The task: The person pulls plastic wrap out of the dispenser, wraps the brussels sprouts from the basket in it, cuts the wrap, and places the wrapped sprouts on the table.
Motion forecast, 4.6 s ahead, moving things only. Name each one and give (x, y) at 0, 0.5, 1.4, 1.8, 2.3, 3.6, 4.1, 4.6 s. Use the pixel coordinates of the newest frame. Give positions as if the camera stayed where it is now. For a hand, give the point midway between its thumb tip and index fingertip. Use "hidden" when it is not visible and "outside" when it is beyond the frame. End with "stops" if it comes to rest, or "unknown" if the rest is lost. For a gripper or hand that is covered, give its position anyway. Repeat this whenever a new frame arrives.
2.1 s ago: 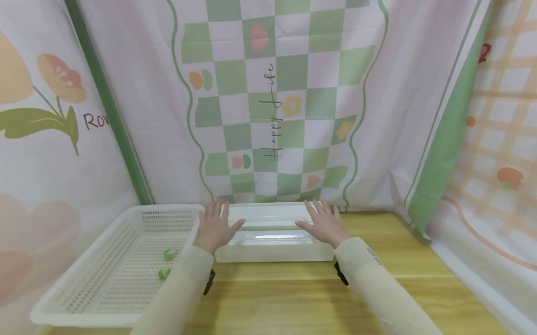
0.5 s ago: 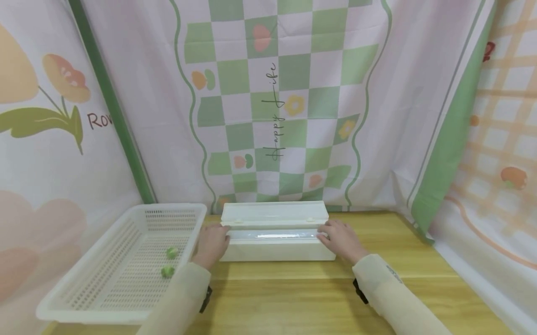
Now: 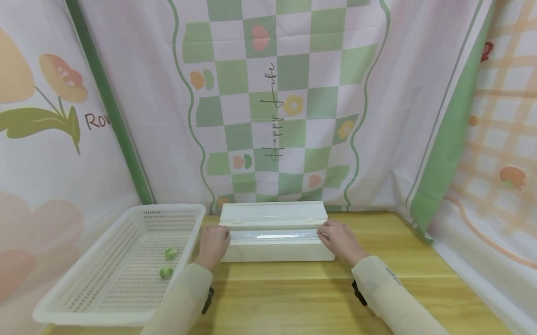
left hand: (239, 236) (240, 233) (239, 233) (239, 233) (239, 233) (236, 225) (236, 223) (235, 221)
right hand: (328, 235) (329, 237) (331, 234) (332, 232) (332, 229) (333, 220) (334, 218) (335, 215)

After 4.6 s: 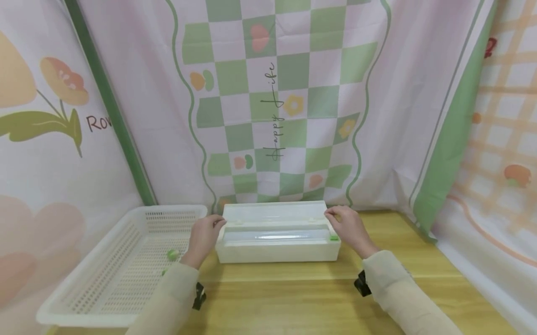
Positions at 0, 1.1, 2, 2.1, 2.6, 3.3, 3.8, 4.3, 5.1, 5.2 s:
clear plastic wrap sheet: (275, 229) (276, 225) (274, 222) (274, 222) (274, 221) (275, 236) (276, 252) (278, 275) (279, 289) (279, 289)
left hand: (236, 221) (232, 214) (226, 208) (225, 207) (221, 208) (214, 233) (217, 262) (227, 305) (235, 320) (236, 320)
right hand: (336, 215) (340, 209) (343, 206) (344, 206) (348, 210) (357, 239) (360, 266) (357, 295) (352, 317) (352, 319)

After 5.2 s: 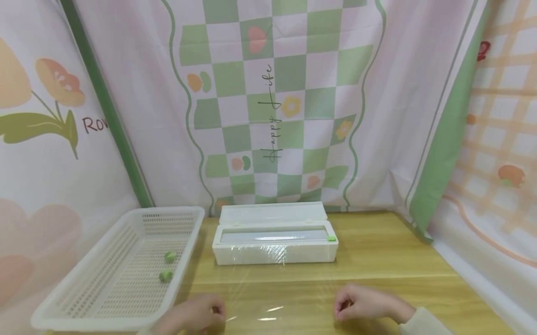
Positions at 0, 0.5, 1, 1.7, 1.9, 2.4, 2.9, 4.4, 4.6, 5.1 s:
left hand: (234, 321) (236, 315) (236, 319) (236, 312) (237, 308) (237, 305) (237, 303) (195, 210) (182, 207) (173, 214)
right hand: (350, 319) (347, 321) (342, 313) (340, 307) (340, 304) stops

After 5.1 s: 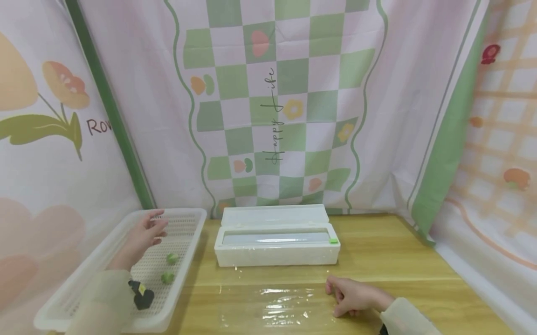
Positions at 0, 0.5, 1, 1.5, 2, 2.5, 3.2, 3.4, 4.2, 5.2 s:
green brussels sprout: (168, 277) (168, 277) (168, 277) (169, 278) (168, 266) (162, 245) (190, 218) (198, 216) (244, 232) (272, 274)
left hand: (175, 215) (177, 241) (182, 257) (181, 271) (180, 268) (175, 245) (201, 218) (209, 216) (255, 232) (286, 273)

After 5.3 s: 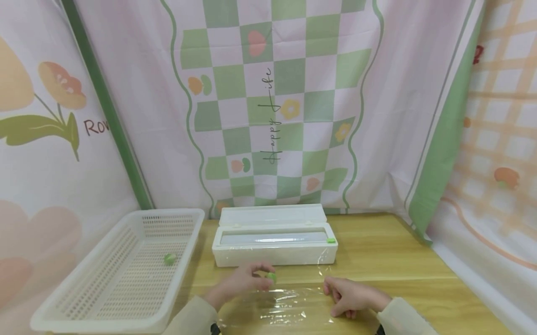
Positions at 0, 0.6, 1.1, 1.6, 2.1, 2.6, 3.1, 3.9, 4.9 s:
clear plastic wrap sheet: (277, 296) (288, 292) (287, 292) (277, 291) (277, 291) (276, 292) (277, 288) stops
green brussels sprout: (272, 278) (281, 300) stops
left hand: (286, 278) (297, 304) (298, 307) (274, 303) (242, 322) (232, 329) (236, 313) (235, 292) (242, 298)
right hand: (340, 304) (340, 304) (339, 304) (340, 305) (347, 317) (351, 321) (349, 317) (345, 297) (339, 293)

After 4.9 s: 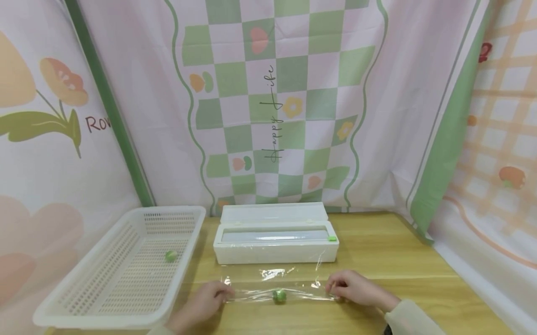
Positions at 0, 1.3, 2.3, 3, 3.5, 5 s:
clear plastic wrap sheet: (278, 283) (278, 283) (279, 282) (278, 273) (278, 273) (282, 268)
green brussels sprout: (279, 296) (280, 295) (281, 295) (281, 296) (281, 294) (279, 277)
left hand: (243, 296) (242, 304) (268, 292) (289, 299) (291, 296) (290, 282)
right hand: (340, 292) (341, 296) (322, 283) (295, 296) (294, 294) (293, 279)

